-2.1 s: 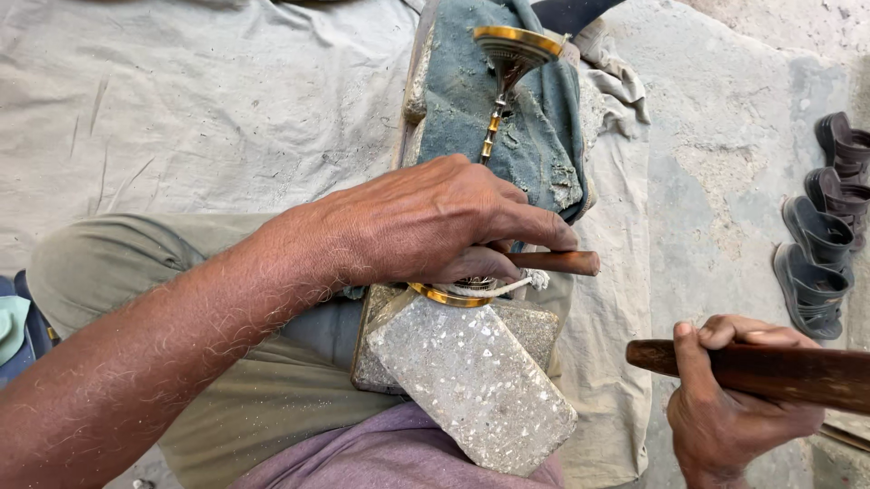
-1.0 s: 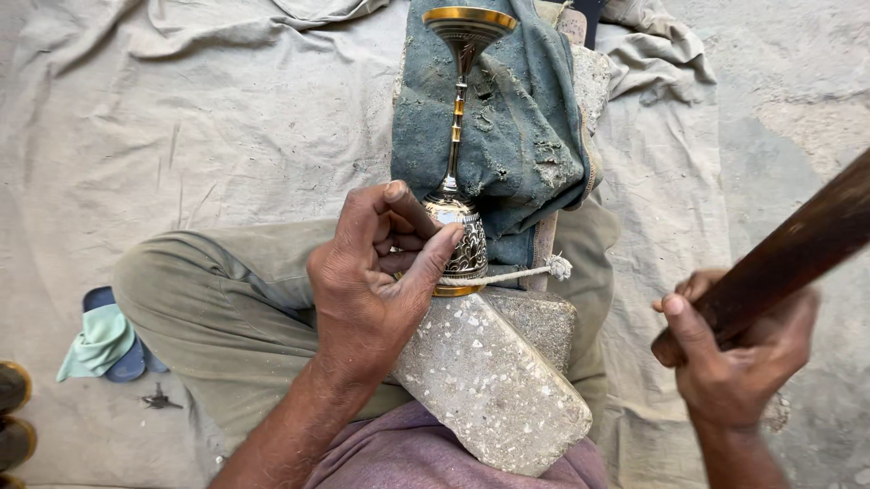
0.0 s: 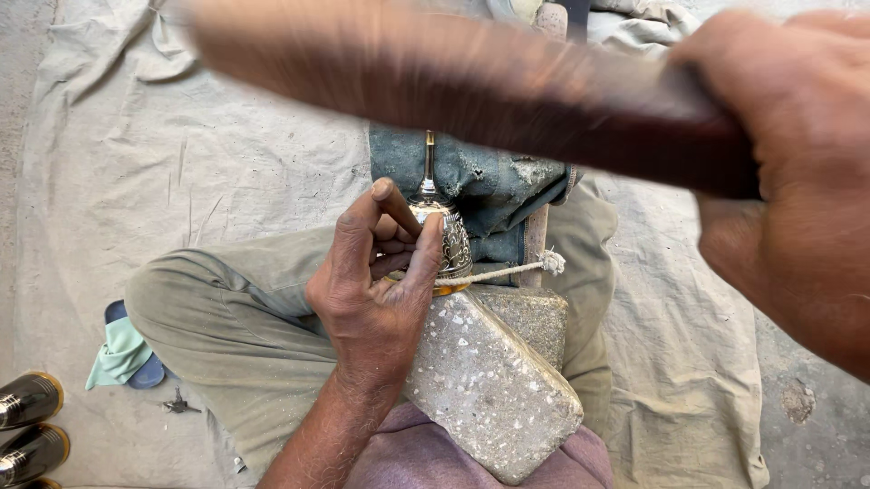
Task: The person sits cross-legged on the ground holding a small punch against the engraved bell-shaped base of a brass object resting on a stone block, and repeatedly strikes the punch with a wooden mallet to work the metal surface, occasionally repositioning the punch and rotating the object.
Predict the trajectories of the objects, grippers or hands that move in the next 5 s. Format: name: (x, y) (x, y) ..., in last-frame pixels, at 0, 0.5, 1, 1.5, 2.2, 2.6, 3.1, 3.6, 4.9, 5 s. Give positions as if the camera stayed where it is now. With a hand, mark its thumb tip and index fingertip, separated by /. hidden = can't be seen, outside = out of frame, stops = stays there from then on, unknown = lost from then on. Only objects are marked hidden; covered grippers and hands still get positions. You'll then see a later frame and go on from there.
dark wooden mallet stick: (489, 92) (505, 134) (505, 146) (484, 125) (472, 103) (485, 145) (472, 113) (477, 45) (583, 105) (548, 104)
small brown-handled punch: (402, 215) (409, 207) (412, 211) (413, 205) (413, 200) (415, 204) (419, 195) (422, 190) (373, 187) (380, 190)
left hand: (439, 226)/(396, 181) (442, 227)/(401, 172) (440, 230)/(407, 174) (437, 233)/(406, 170) (434, 232)/(411, 165) (432, 229)/(414, 162) (430, 225)/(418, 161) (432, 223)/(420, 158) (411, 212)/(374, 158) (412, 217)/(374, 163)
right hand: (694, 148)/(670, 94) (666, 163)/(654, 101) (668, 193)/(640, 134) (644, 170)/(628, 123) (628, 168)/(614, 119) (622, 174)/(613, 125) (608, 166)/(600, 128) (590, 145)/(589, 97) (678, 167)/(663, 127) (668, 144)/(649, 75)

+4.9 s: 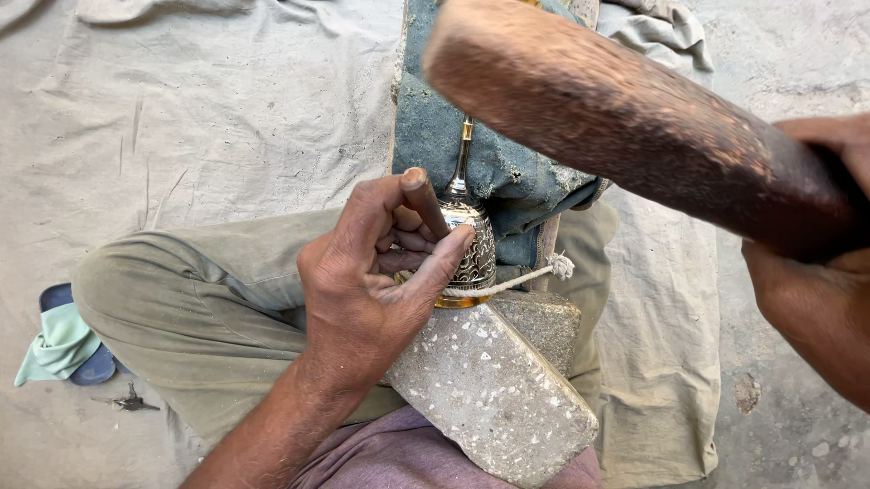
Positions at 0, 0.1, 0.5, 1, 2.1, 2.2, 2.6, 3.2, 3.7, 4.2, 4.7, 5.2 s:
dark wooden mallet stick: (646, 129) (626, 132) (809, 72) outside (732, 186) (840, 241) (731, 69) (546, 64) (588, 27) (644, 37) (518, 64) (510, 99)
small brown-handled punch: (428, 208) (433, 210) (437, 227) (458, 207) (500, 219) (438, 176) (382, 209) (394, 200) (400, 192) (404, 184) (408, 187) (411, 188)
left hand: (468, 237)/(432, 176) (466, 242)/(429, 180) (469, 253)/(435, 198) (486, 255)/(472, 173) (497, 254)/(521, 176) (471, 233)/(459, 149) (433, 230)/(391, 217) (443, 235)/(399, 192) (440, 229)/(405, 178) (438, 225)/(406, 160) (438, 223)/(410, 163) (437, 226)/(405, 151)
right hand: (741, 206)/(734, 165) (754, 190)/(757, 120) (799, 185)/(760, 152) (753, 185)/(780, 143) (734, 256)/(749, 247) (730, 246)/(763, 232) (784, 147)/(802, 87) (765, 112)/(746, 34) (718, 99)/(659, 29) (667, 109)/(628, 47) (617, 73)/(588, 34) (646, 119)/(631, 74)

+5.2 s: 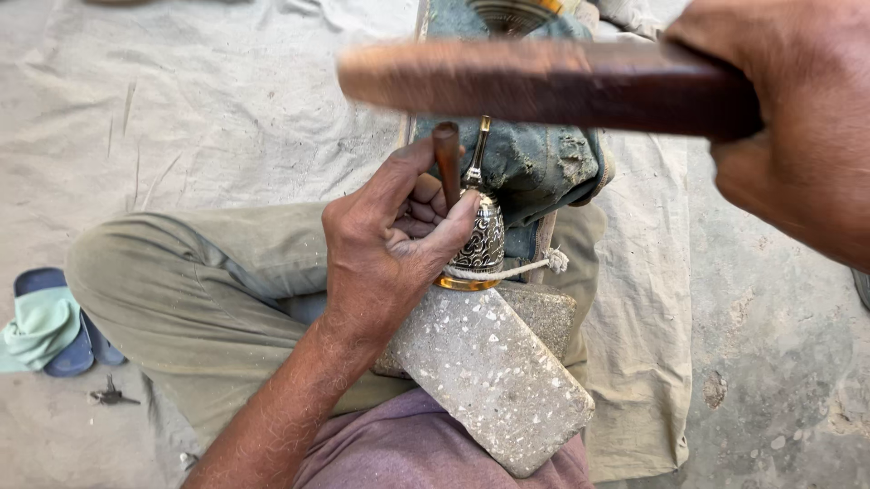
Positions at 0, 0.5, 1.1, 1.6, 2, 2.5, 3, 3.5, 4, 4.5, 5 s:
dark wooden mallet stick: (557, 86) (569, 104) (791, 7) hidden outside (578, 272) (588, 320) (606, 407) (606, 407) (593, 307) (783, 200)
small brown-handled punch: (449, 167) (454, 173) (450, 205) (438, 180) (362, 158) (368, 176) (443, 284) (458, 302) (476, 298) (548, 189) (596, 184)
engraved brass goblet: (480, 147) (480, 147) (480, 147) (480, 147) (480, 147) (480, 147) (474, 161) (472, 163) (470, 162) (477, 149) (477, 149)
left hand: (471, 203)/(446, 133) (474, 206)/(453, 149) (480, 228)/(453, 182) (476, 203)/(448, 207) (406, 180)/(384, 146) (409, 203)/(394, 177) (434, 300)/(446, 270) (431, 313)/(457, 283) (460, 317)/(472, 291) (542, 234)/(558, 174) (583, 221)/(640, 155)
right hand: (660, 114)/(650, 74) (699, 115)/(670, 51) (675, 79)/(697, 2) outside (652, 121)/(684, 62) (549, 305)/(560, 267) (503, 250)/(506, 226) (488, 262)/(471, 231) (494, 260)/(487, 224) (561, 363)/(600, 296) (666, 292)/(703, 235)

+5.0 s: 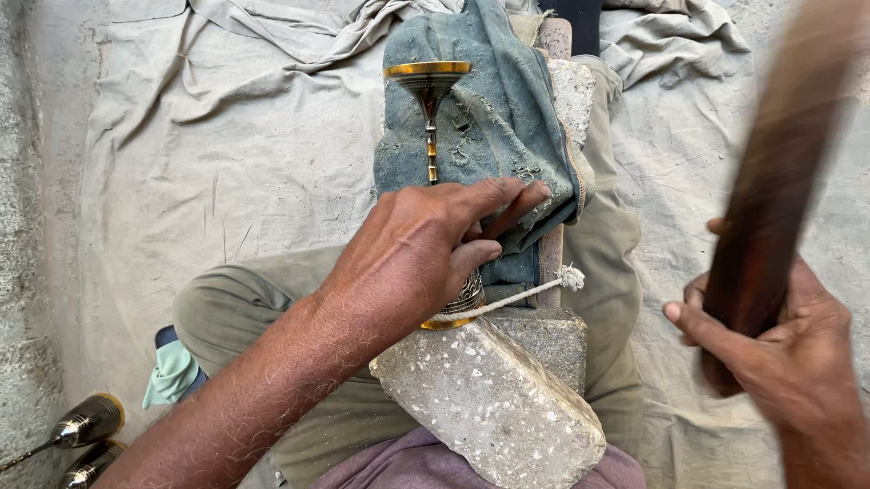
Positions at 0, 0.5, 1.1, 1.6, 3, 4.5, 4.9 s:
dark wooden mallet stick: (775, 190) (664, 315) (730, 238) (583, 197) (667, 255) (806, 343) (703, 285)
small brown-handled punch: (510, 215) (257, 308) (395, 251) (419, 269) (407, 262) (399, 269) (410, 274)
left hand: (508, 253)/(548, 177) (274, 314)/(263, 272) (399, 298)/(400, 219) (415, 304)/(421, 238) (397, 303)/(418, 236) (384, 313)/(417, 239) (390, 321)/(426, 251)
right hand: (677, 310)/(715, 236) (638, 331)/(651, 312) (640, 369)/(671, 325) (663, 308)/(678, 271) (736, 311)/(745, 298) (710, 317)/(736, 301) (704, 322)/(730, 301)

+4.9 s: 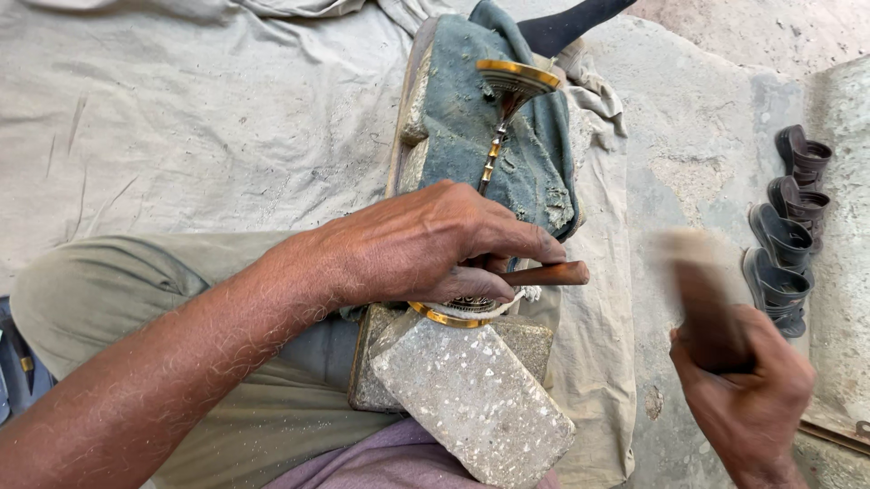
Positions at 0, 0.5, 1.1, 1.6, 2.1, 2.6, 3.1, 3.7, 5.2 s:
dark wooden mallet stick: (707, 310) (768, 341) (540, 297) (547, 302) (550, 308) (688, 337) (741, 259) (677, 237) (635, 337)
small brown-handled punch: (541, 276) (534, 269) (493, 245) hidden (457, 217) (506, 239) (514, 241) (523, 257) (456, 229)
left hand: (509, 317)/(563, 258) (501, 301)/(556, 259) (497, 315)/(528, 177) unknown
right hand: (673, 336)/(696, 322) (688, 325)/(714, 322) (512, 326)/(530, 296) (517, 322)/(536, 293) (523, 343)/(535, 315) (607, 352)/(626, 317) (677, 277)/(694, 246) (684, 297)/(697, 274) (602, 347)/(602, 330)

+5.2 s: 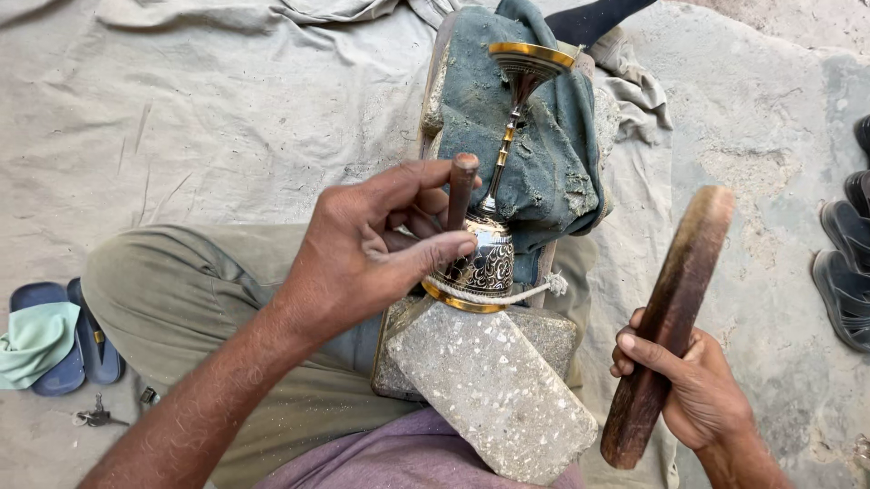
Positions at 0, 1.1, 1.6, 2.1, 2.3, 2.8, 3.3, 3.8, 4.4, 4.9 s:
dark wooden mallet stick: (669, 326) (556, 89) (564, 133) (533, 142) (535, 158) (545, 139) (559, 103) (650, 100) (471, 73) (727, 34)
small brown-handled punch: (459, 194) (436, 215) (446, 215) (453, 212) (456, 218) (461, 213) (464, 211) (469, 212) (404, 217) (432, 207)
left hand: (463, 250)/(463, 166) (467, 243)/(432, 193) (474, 248)/(442, 193) (474, 252)/(450, 187) (477, 249)/(454, 190) (479, 254)/(460, 180) (480, 255)/(464, 180) (481, 257)/(470, 184) (448, 238)/(422, 225) (464, 244)/(443, 224)
right hand: (631, 336)/(633, 320) (676, 130)/(618, 66) (665, 171)/(619, 108) (626, 170)/(591, 100) (639, 178)/(597, 113) (605, 166)/(577, 119) (633, 175)/(614, 116) (621, 185)/(639, 90) (599, 129)/(572, 67) (650, 142)/(639, 73)

